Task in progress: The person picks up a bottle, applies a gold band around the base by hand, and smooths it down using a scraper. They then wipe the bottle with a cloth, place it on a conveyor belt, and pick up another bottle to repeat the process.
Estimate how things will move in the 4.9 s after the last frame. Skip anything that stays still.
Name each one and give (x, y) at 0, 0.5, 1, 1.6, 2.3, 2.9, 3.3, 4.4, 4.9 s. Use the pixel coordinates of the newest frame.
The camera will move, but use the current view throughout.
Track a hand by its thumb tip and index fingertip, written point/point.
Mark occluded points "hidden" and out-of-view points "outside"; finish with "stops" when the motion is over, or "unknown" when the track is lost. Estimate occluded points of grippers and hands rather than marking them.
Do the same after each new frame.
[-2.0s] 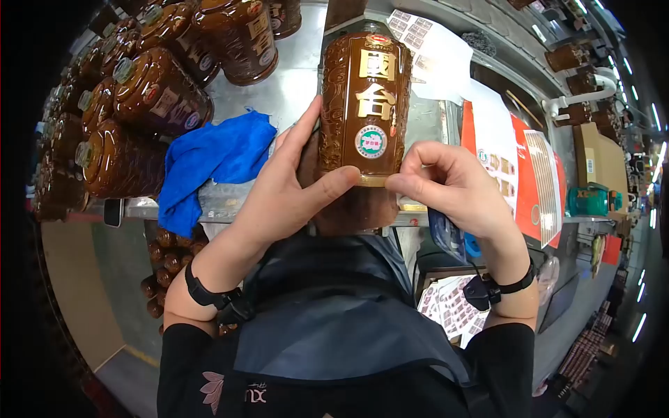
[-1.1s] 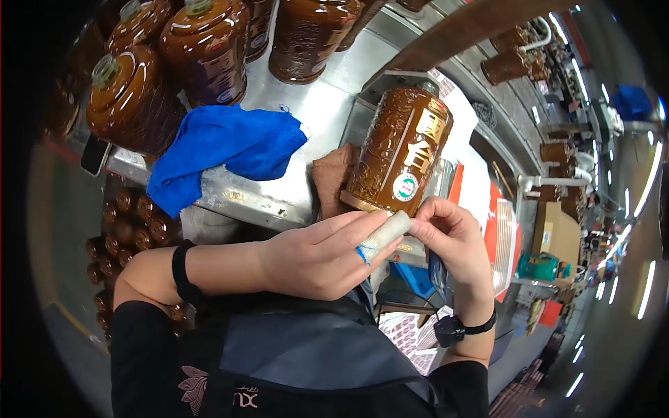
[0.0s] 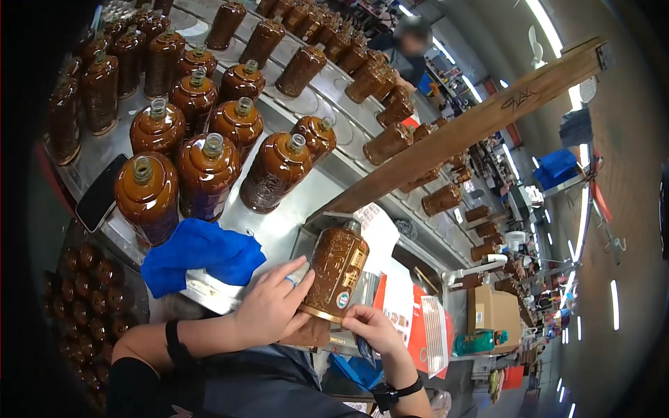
left hand: (304, 316)/(312, 272) (300, 312)/(300, 263) stops

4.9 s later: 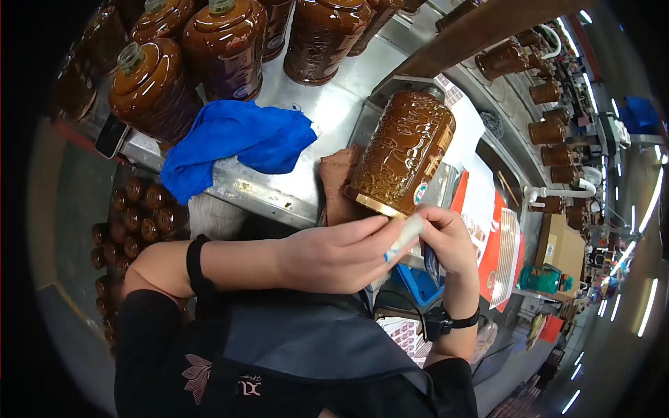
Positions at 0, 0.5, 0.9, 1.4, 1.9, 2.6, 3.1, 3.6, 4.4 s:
thin gold band: (380, 207) (397, 217) (385, 210) (392, 214) (383, 207) (384, 209) (376, 204) (384, 209) (390, 213)
left hand: (377, 258)/(401, 248) (357, 241)/(376, 221) (353, 198)/(358, 136) (364, 196)/(364, 139) (387, 214)/(366, 134) (389, 211)/(364, 134) (368, 248)/(387, 238) (327, 225)/(342, 197) (345, 245)/(372, 227)

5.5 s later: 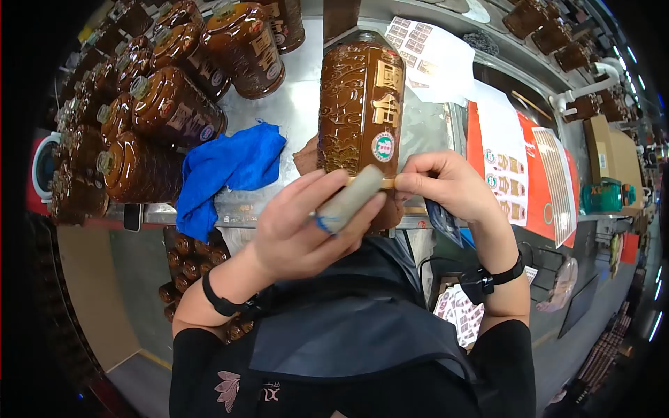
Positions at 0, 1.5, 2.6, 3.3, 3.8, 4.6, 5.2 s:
thin gold band: (383, 183) (368, 183) (376, 182) (363, 182) (370, 183) (362, 182) (378, 182)
left hand: (353, 220)/(373, 201) (317, 210)/(340, 193) (356, 185)/(370, 133) (339, 179)/(324, 119) (335, 179)/(322, 118) (322, 200)/(318, 154) (385, 219)/(406, 202)
right hand: (394, 179)/(395, 192) (396, 178)/(406, 191) (402, 179)/(410, 192) (407, 183)/(410, 190) (424, 191)/(431, 194) (402, 179)/(409, 187) (400, 176)/(404, 186)

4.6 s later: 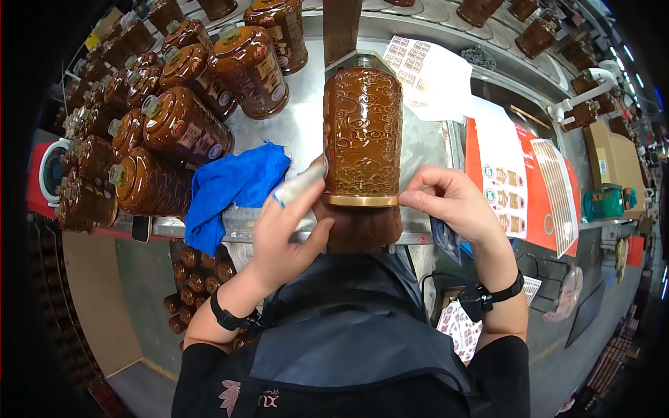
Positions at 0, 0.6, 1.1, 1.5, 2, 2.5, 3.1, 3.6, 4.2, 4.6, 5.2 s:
thin gold band: (362, 201) (377, 200) (383, 203) (376, 205) (362, 203) (369, 201) (371, 201) (370, 199) (369, 200) (373, 201) (368, 200)
left hand: (325, 217)/(320, 175) (384, 235)/(402, 219) (354, 232)/(375, 215) (344, 240)/(359, 224) (317, 223)/(299, 172) (315, 227)/(296, 176) (312, 232)/(295, 179) (312, 233)/(298, 181) (312, 229)/(297, 176) (312, 228)/(299, 177) (322, 234)/(306, 179)

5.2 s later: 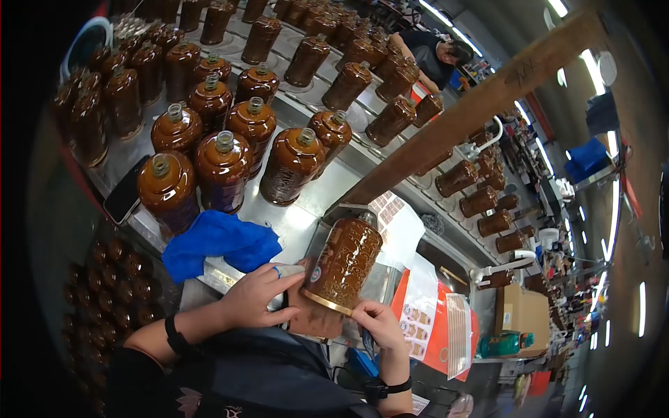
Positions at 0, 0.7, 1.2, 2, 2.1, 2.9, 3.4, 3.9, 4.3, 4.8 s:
thin gold band: (327, 303) (331, 306) (329, 305) (347, 310) (345, 310) (347, 311) (337, 307) (332, 307) (334, 307) (328, 306)
left hand: (294, 314)/(302, 275) (342, 310)/(332, 241) (339, 315)/(330, 241) (322, 299)/(353, 262) (322, 298)/(352, 261) (324, 299)/(349, 260) (320, 298)/(348, 258) (316, 298)/(343, 257) (320, 295)/(340, 253) (316, 295)/(332, 252)
right hand: (351, 312)/(351, 320) (346, 311)/(345, 317) (347, 311)/(347, 318) (376, 324)/(381, 328) (375, 324)/(380, 328) (375, 331)/(383, 332) (368, 319)/(371, 323) (360, 314)/(363, 321) (360, 315)/(363, 318) (349, 314)/(352, 315)

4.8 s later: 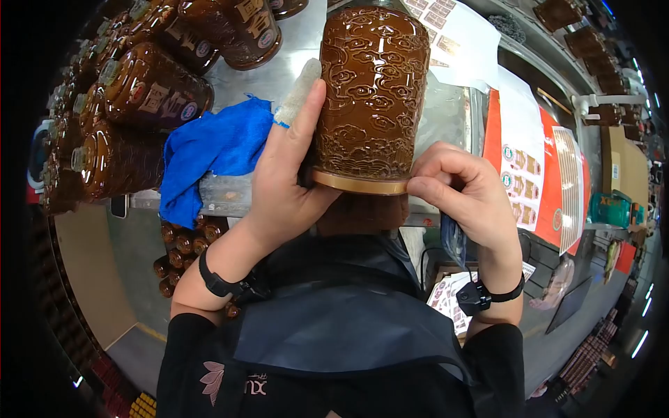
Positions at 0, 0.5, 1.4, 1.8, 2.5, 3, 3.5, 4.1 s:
brown embossed glass bottle: (371, 97) (372, 93) (373, 89) (374, 92) (371, 93) (370, 92) (371, 93) (384, 93)
thin gold band: (361, 186) (369, 187) (376, 184) (375, 185) (375, 183) (367, 181) (384, 181) (375, 183)
left hand: (342, 169)/(322, 84) (316, 212)/(335, 190) (351, 184)/(381, 129) (332, 172)/(341, 103) (326, 211)/(348, 193) (313, 215)/(339, 205) (345, 227)/(380, 219) (376, 189)/(400, 111)
right hand: (407, 189)/(414, 188) (402, 187)/(414, 186) (408, 188)/(420, 191) (435, 196)/(447, 198) (405, 181)/(411, 183) (398, 179)/(406, 186) (398, 180)/(408, 190) (403, 183)/(418, 195)

